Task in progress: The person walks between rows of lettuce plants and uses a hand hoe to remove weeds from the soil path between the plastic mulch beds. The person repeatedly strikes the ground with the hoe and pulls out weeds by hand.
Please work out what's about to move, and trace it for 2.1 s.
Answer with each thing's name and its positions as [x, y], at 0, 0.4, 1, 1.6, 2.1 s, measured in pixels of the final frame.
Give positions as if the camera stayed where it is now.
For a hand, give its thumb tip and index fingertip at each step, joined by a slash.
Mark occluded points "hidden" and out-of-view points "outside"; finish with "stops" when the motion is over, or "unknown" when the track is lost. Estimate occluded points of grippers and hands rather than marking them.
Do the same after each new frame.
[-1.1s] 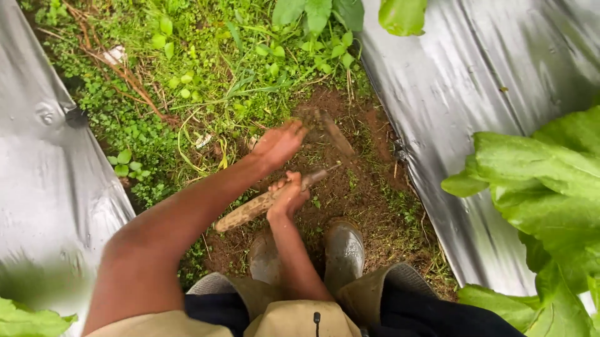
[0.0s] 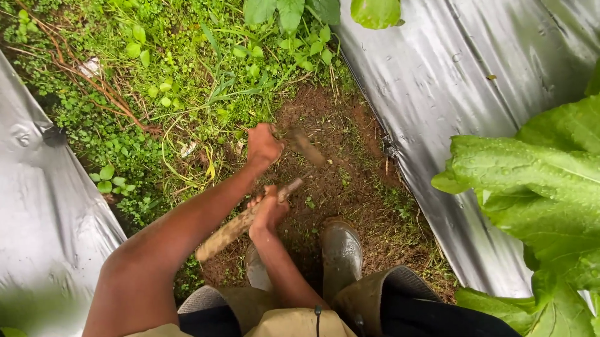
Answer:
left hand: [284, 143]/[283, 142] [280, 151]/[276, 145] [280, 156]/[276, 147] [274, 158]/[270, 154] [268, 152]/[272, 140]

